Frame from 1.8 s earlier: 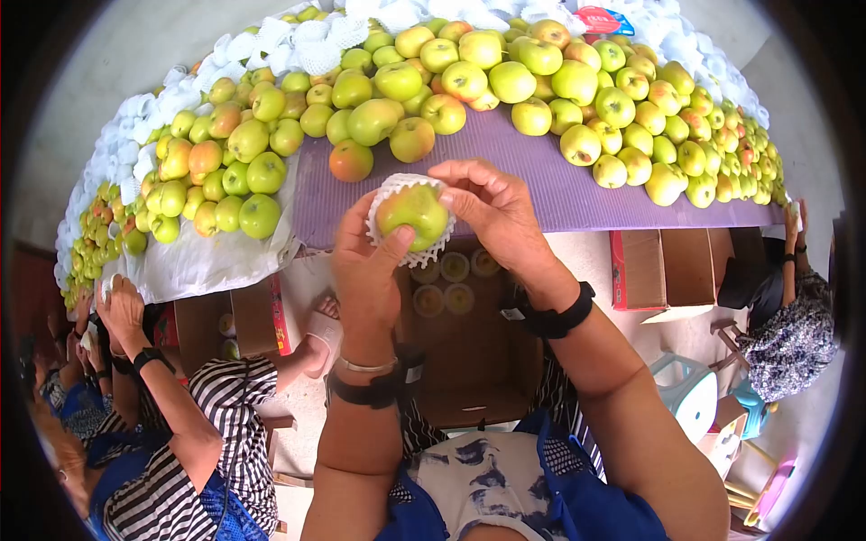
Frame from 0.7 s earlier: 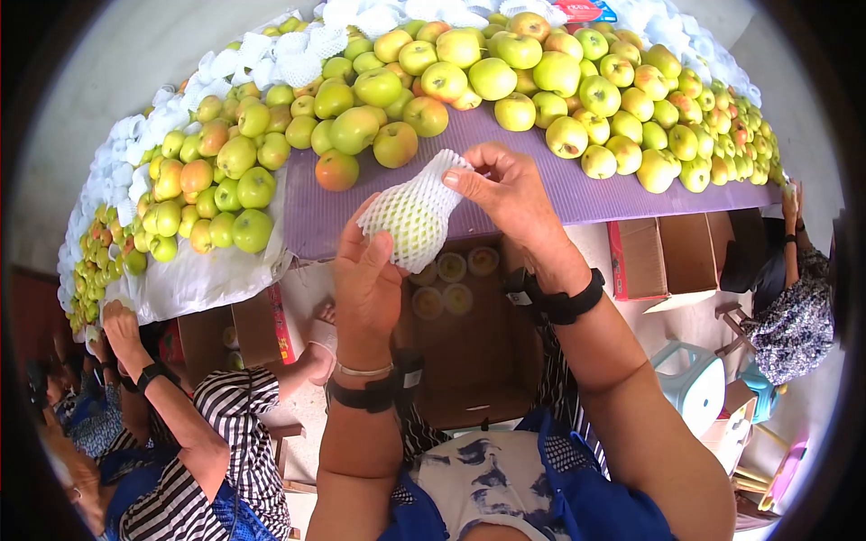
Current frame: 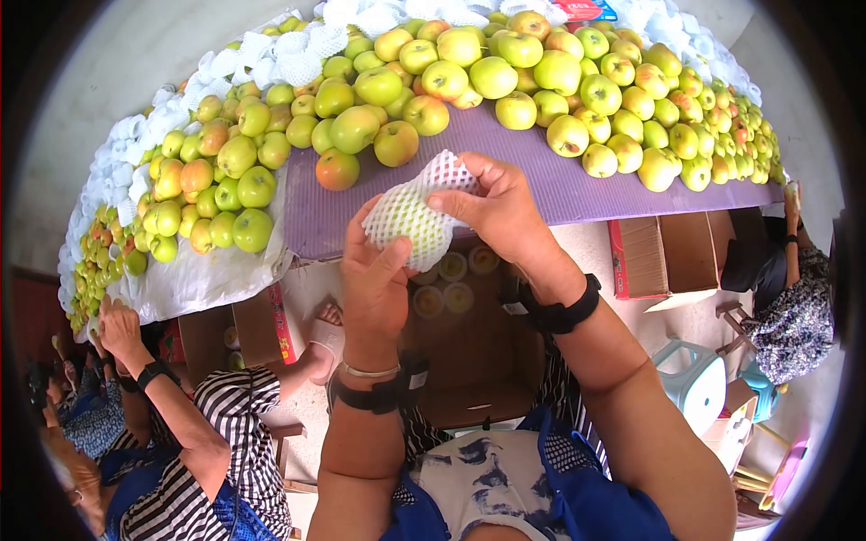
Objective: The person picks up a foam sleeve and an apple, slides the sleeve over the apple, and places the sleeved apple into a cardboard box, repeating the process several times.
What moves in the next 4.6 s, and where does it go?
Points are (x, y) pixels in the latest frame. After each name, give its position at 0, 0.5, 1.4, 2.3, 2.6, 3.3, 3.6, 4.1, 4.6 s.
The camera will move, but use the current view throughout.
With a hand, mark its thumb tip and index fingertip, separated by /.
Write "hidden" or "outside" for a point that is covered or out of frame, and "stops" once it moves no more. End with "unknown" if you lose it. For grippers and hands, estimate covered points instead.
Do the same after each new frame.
green apple with orange blush: (407, 227) (398, 224) (394, 219) (411, 219) (411, 213) (434, 210) (435, 216) (431, 249) (442, 266)
white foam net sleeve: (415, 216) (395, 223) (394, 223) (411, 221) (419, 216) (430, 213) (433, 218) (427, 245) (438, 261)
left hand: (401, 237)/(392, 198) (396, 233)/(381, 201) (355, 246)/(370, 190) (379, 257)/(381, 189) (370, 245)/(387, 189) (398, 237)/(400, 211) (391, 232)/(393, 209) (424, 265)/(396, 212) (443, 280)/(420, 221)
right hand: (430, 198)/(431, 188) (417, 246)/(399, 228) (438, 215)/(445, 178) (451, 193)/(440, 197) (468, 174)/(447, 178) (443, 200)/(433, 182) (427, 222)/(435, 187) (447, 218)/(420, 202) (451, 243)/(449, 229)

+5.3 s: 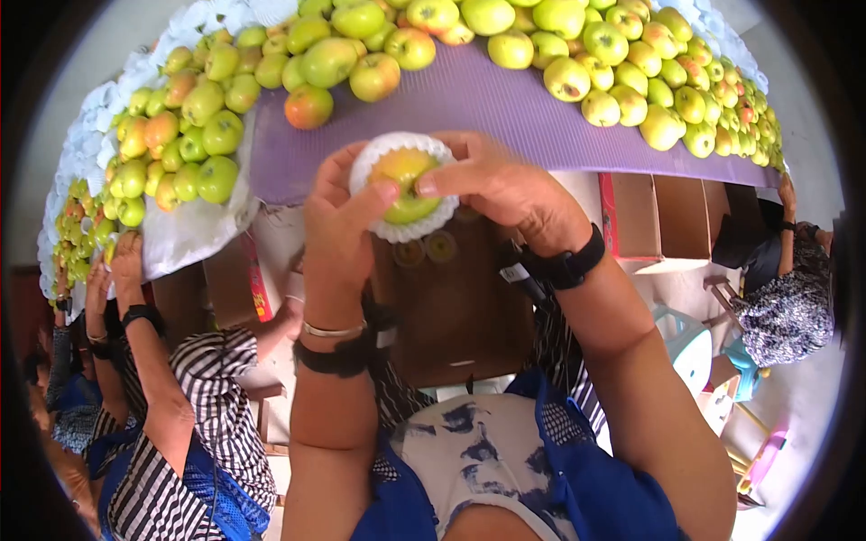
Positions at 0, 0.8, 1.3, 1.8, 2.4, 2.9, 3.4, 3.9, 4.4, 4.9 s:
green apple with orange blush: (405, 185) (470, 236) stops
white foam net sleeve: (405, 187) (470, 237) stops
left hand: (389, 183)/(373, 146) (244, 210)/(285, 180) (239, 209)/(292, 178) (257, 211)/(307, 181) (276, 210)/(316, 186) (292, 212)/(325, 188) (301, 207)/(330, 191) (293, 186)/(347, 180) (284, 183)/(294, 167) (273, 180)/(289, 166)
right hand: (418, 181)/(396, 171) (471, 233)/(473, 234) (472, 260)/(474, 240) (455, 257)/(469, 241) (461, 250)/(472, 244) (473, 249)/(473, 247) (480, 251)/(481, 251) (451, 271)/(450, 274) (344, 163)/(350, 161) (261, 11)/(261, 4)

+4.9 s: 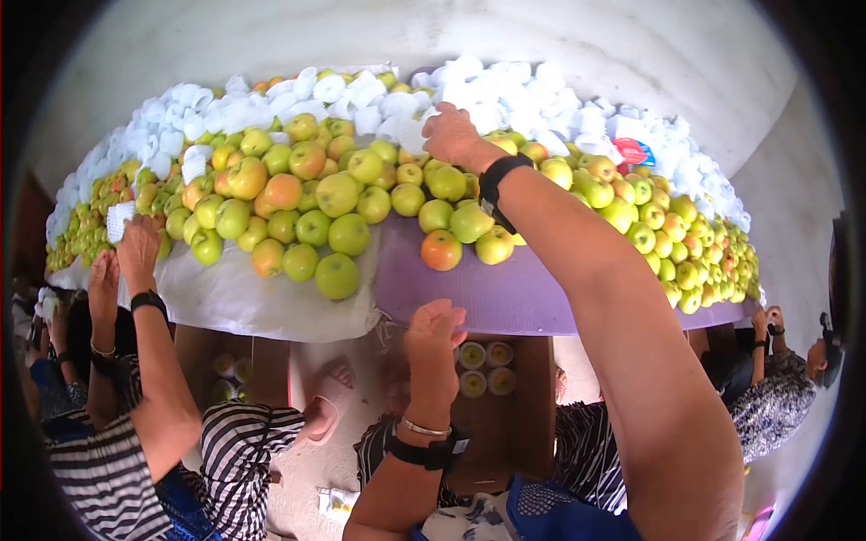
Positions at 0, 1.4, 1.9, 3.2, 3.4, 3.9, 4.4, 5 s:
white foam net sleeve: (429, 123) (562, 311) (575, 316) (591, 354) (573, 364) (553, 355) (575, 361) (603, 369)
left hand: (447, 311)/(451, 302) (528, 332)/(518, 312) (518, 323)/(510, 319) (560, 343)/(555, 320) (547, 333)/(542, 328) (524, 313)/(525, 324) (600, 390)/(576, 407) (559, 393)/(549, 420)
right hand: (430, 145)/(426, 135) (561, 304)/(569, 300) (572, 320)/(580, 314) (549, 374)/(525, 344) (527, 392)/(504, 372) (508, 380)/(499, 375) (508, 361)/(523, 366) (517, 368)/(534, 366)

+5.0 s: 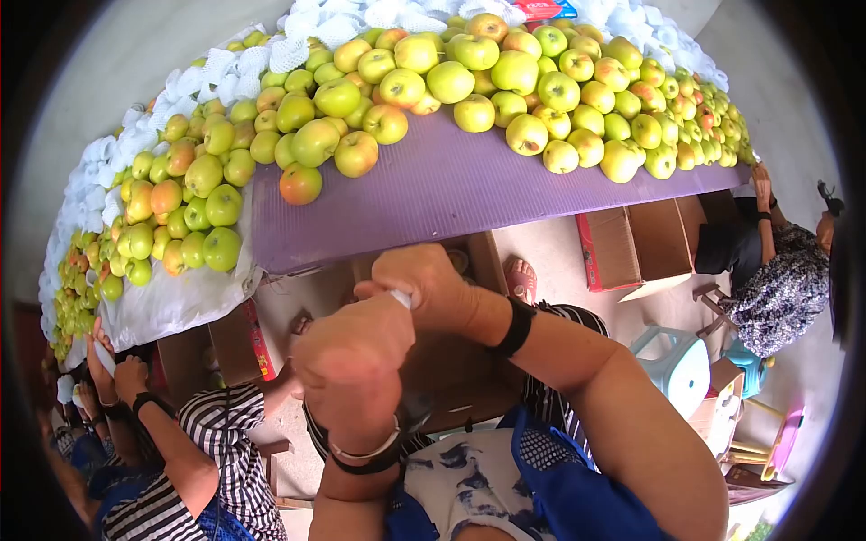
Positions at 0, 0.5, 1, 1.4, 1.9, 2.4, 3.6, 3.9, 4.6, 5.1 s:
yellow apple with red blush: (560, 157) (560, 157) (560, 157) (560, 157) (557, 162) (539, 169) (414, 214) (410, 215) (400, 230) (414, 246)
white foam net sleeve: (399, 299) (398, 243) (406, 268) (395, 242) (394, 236) (368, 224) (386, 224) (384, 221) (399, 230) (415, 246)
left hand: (303, 350)/(361, 375) (295, 249)/(347, 199) (379, 262)/(393, 240) (359, 243)/(368, 229) (351, 237)/(360, 225) (337, 235)/(334, 228) (392, 237)/(384, 233) (383, 239)/(373, 237) (400, 242)/(373, 214) (420, 252)/(395, 214)
right hand: (371, 297)/(391, 290) (403, 279)/(399, 266) (429, 273)/(439, 256) (449, 232)/(460, 212) (564, 156)/(572, 141) (534, 180)/(544, 150) (438, 217)/(399, 197) (412, 242)/(408, 187) (413, 247)/(409, 193) (426, 221)/(420, 212)

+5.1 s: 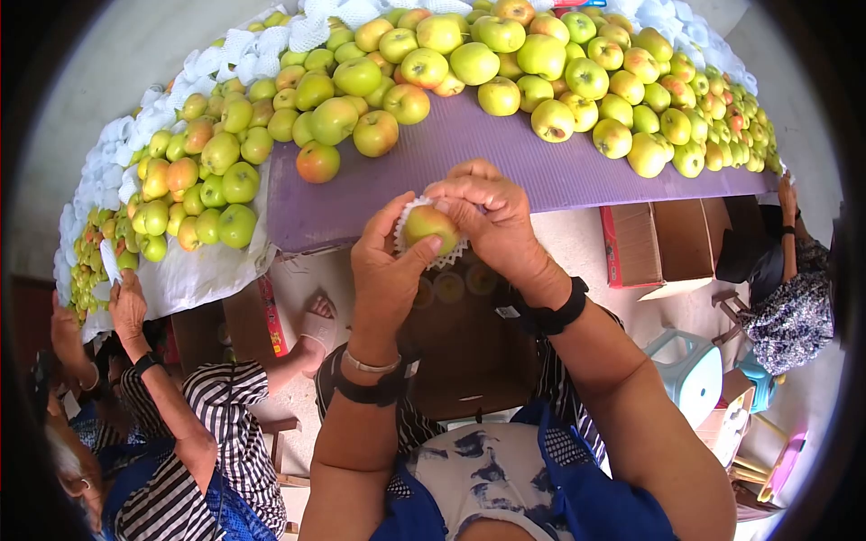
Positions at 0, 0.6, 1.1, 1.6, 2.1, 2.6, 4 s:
yellow apple with red blush: (429, 230) (412, 221) (415, 221) (412, 223) (422, 222) (428, 223) (414, 214)
white foam net sleeve: (429, 230) (419, 212) (426, 211) (422, 214) (431, 210) (429, 217) (408, 215)
left hand: (434, 237)/(409, 195) (408, 224)/(397, 201) (397, 221)/(398, 195) (394, 221)/(389, 198) (398, 221)/(395, 192) (426, 229)/(409, 194) (389, 222)/(385, 186)
right hand: (441, 205)/(434, 195) (429, 230)/(421, 199) (458, 187)/(470, 176) (468, 178)/(474, 168) (440, 205)/(443, 188) (450, 200)/(445, 176) (440, 197)/(451, 160)

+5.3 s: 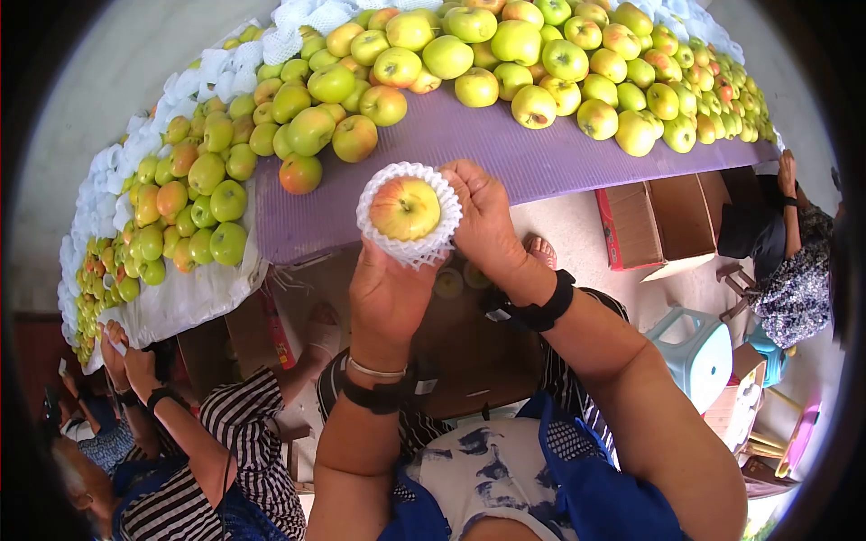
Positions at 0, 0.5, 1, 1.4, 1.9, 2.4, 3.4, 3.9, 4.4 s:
yellow apple with red blush: (405, 210) (397, 229) (391, 261) (383, 283) (429, 321) (421, 323) (390, 336) (351, 352) hidden
white foam net sleeve: (409, 215) (397, 234) (390, 266) (381, 288) (430, 322) (421, 324) (390, 337) (351, 352) hidden
left hand: (365, 241)/(390, 194) (344, 230)/(380, 203) (378, 254)/(375, 225) (294, 253)/(304, 239) (274, 293)/(285, 275) (281, 297)/(295, 277) (309, 289)/(299, 263) (317, 255)/(319, 243) (311, 249)/(316, 238)
right hand: (440, 175)/(433, 184) (417, 225)/(400, 221) (405, 257)/(390, 239) (398, 266)/(390, 255) (429, 316)/(441, 317) (420, 319)/(430, 313) (385, 336)/(391, 330) (346, 120)/(356, 119) (275, 51)/(281, 45)

